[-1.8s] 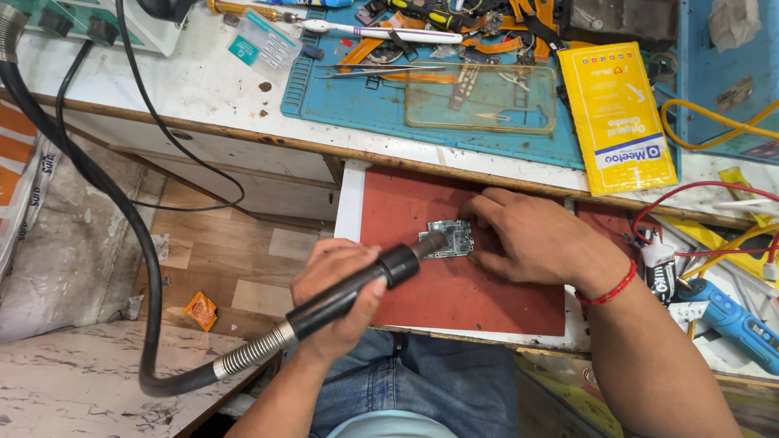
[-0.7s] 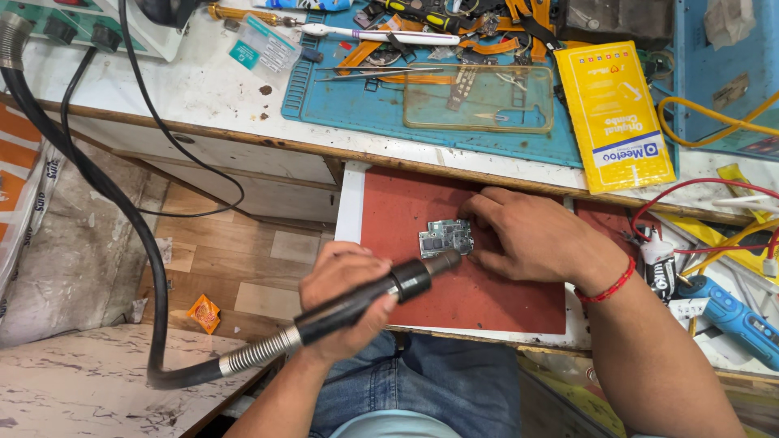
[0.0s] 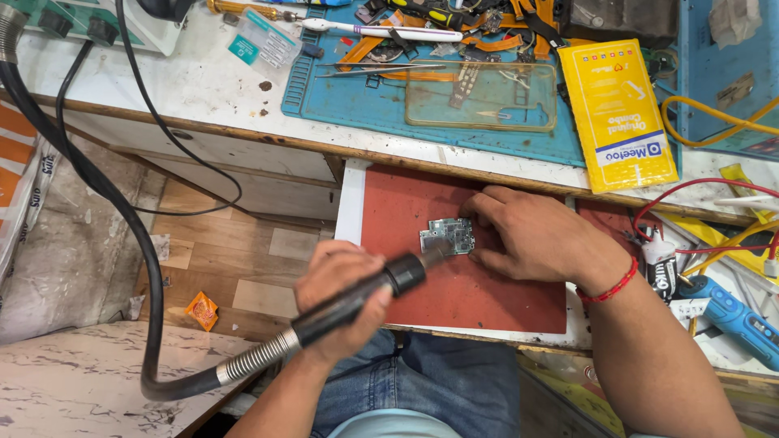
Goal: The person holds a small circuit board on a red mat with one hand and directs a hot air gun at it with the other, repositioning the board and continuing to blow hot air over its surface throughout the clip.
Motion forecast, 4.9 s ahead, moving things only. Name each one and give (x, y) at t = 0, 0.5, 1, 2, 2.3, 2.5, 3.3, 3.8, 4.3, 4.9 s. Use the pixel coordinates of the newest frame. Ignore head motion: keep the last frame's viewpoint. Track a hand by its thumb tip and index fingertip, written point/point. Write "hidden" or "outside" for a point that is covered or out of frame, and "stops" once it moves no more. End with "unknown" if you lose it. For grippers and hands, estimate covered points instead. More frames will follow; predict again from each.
black hot air gun with hose: (355, 301) (343, 306) (343, 300) (334, 293) (340, 299) (348, 304) (347, 295) (353, 303) (357, 306) (353, 296)
small circuit board: (448, 237) (451, 240) (461, 233) (464, 245) (465, 250) (465, 244) (464, 243) (464, 246) (465, 251) (465, 255)
left hand: (389, 292)/(380, 267) (372, 290)/(366, 271) (368, 282)/(362, 264) (361, 274)/(354, 256) (366, 280)/(359, 262) (377, 285)/(369, 269) (375, 280)/(366, 260) (385, 290)/(374, 269) (388, 294)/(377, 271) (381, 282)/(373, 262)
right hand: (481, 253)/(464, 214) (463, 263)/(452, 217) (478, 252)/(479, 213) (476, 265)/(500, 230) (487, 287)/(445, 221) (476, 283)/(453, 218) (471, 281)/(464, 218) (471, 282)/(473, 218) (478, 286)/(475, 220) (486, 282)/(455, 211)

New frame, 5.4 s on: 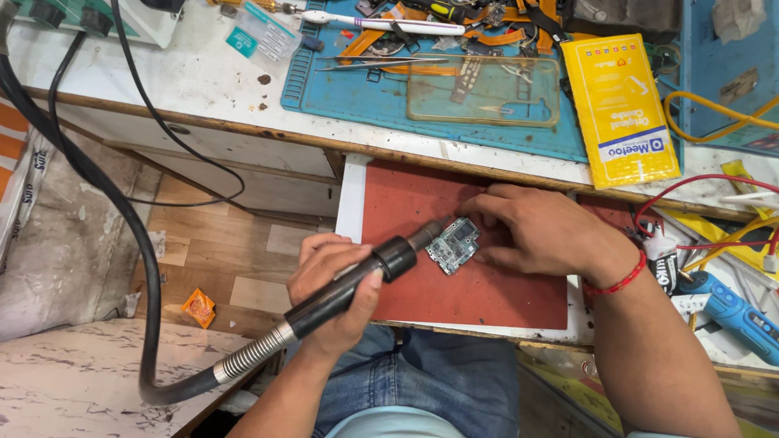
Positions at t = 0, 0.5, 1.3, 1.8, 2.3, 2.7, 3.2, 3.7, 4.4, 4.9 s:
small circuit board: (453, 246) (449, 238) (434, 235) (433, 235) (433, 234) (434, 236) (435, 236) (444, 228) stops
left hand: (379, 276)/(366, 252) (380, 273)/(368, 251) (383, 278)/(374, 258) (381, 288)/(372, 267) (382, 283)/(373, 265) (375, 275)/(365, 253) (373, 271)/(363, 255) (385, 288)/(374, 267) (375, 278)/(366, 258) (383, 280)/(372, 260)
right hand: (481, 260)/(460, 210) (482, 251)/(462, 209) (468, 248)/(458, 214) (467, 246)/(457, 213) (466, 245)/(457, 214) (468, 246)/(459, 213) (467, 245)/(456, 214) (476, 241)/(466, 208) stops

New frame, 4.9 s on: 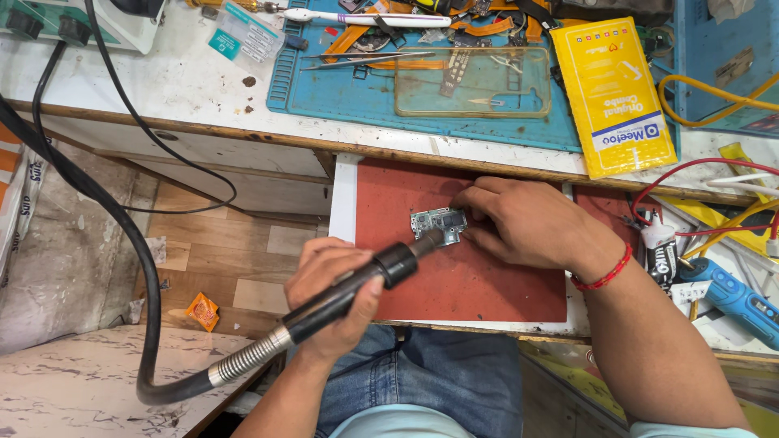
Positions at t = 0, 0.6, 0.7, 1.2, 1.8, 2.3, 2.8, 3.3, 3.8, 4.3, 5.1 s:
black hot air gun with hose: (349, 293) (352, 292) (349, 291) (348, 289) (339, 283) (340, 276) (338, 277) (335, 278) (337, 280) stops
left hand: (380, 279)/(368, 259) (385, 283)/(373, 258) (381, 277)/(368, 255) (378, 276)/(365, 252) (367, 269)/(354, 248) (365, 262)/(355, 244) (364, 261)/(354, 241) (360, 262)/(350, 242) (364, 263)/(354, 242) (360, 264)/(352, 246) (371, 268)/(360, 248)

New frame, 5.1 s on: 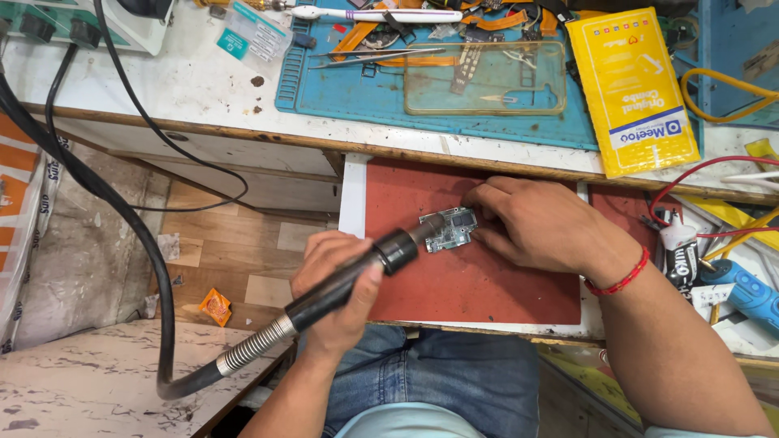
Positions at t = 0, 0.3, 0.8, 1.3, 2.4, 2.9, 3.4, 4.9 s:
left hand: (380, 267)/(369, 247) (394, 280)/(382, 255) (393, 281)/(381, 256) (394, 281)/(382, 256) (389, 268)/(376, 245) (381, 267)/(370, 248) (380, 267)/(368, 248) (371, 260)/(359, 243)

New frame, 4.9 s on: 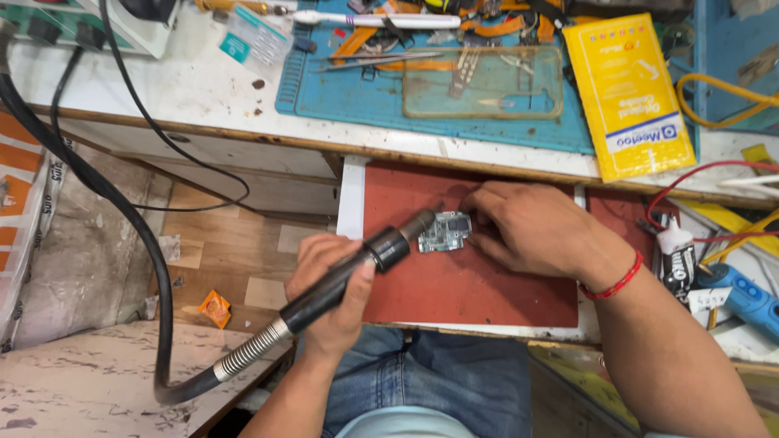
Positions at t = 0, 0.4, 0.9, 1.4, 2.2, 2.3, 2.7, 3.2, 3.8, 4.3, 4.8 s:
black hot air gun with hose: (344, 282) (359, 298) (357, 297) (357, 297) (351, 284) (352, 284) (350, 283) (345, 287) (350, 289) (352, 289) (350, 297)
left hand: (370, 263)/(358, 245) (389, 284)/(378, 263) (388, 283)/(378, 262) (388, 284)/(379, 263) (378, 269)/(367, 250) (382, 273)/(371, 251) (378, 266)/(368, 248) (369, 268)/(362, 254) (376, 273)/(367, 253) (379, 276)/(371, 255) (378, 284)/(371, 261)

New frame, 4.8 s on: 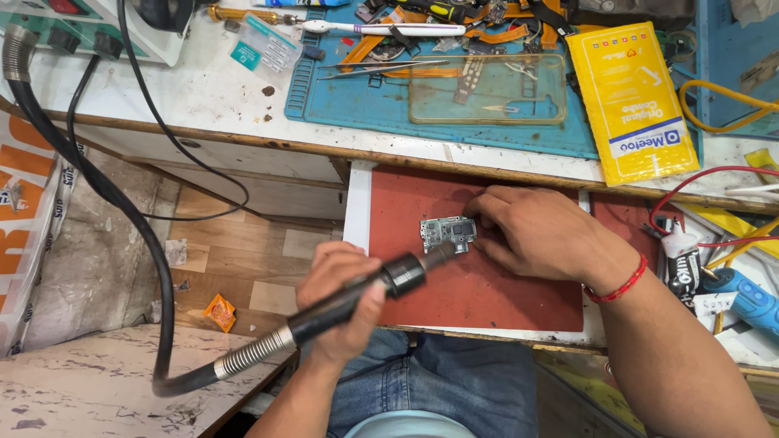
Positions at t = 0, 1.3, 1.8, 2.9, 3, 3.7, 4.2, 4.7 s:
black hot air gun with hose: (355, 301) (367, 297) (366, 298) (358, 289) (357, 284) (345, 280) stops
left hand: (383, 288)/(376, 265) (398, 288)/(386, 263) (398, 287)/(388, 264) (385, 276)/(373, 254) (385, 271)/(372, 251) (370, 261)/(360, 242) (373, 263)/(363, 246) (366, 265)/(361, 247)

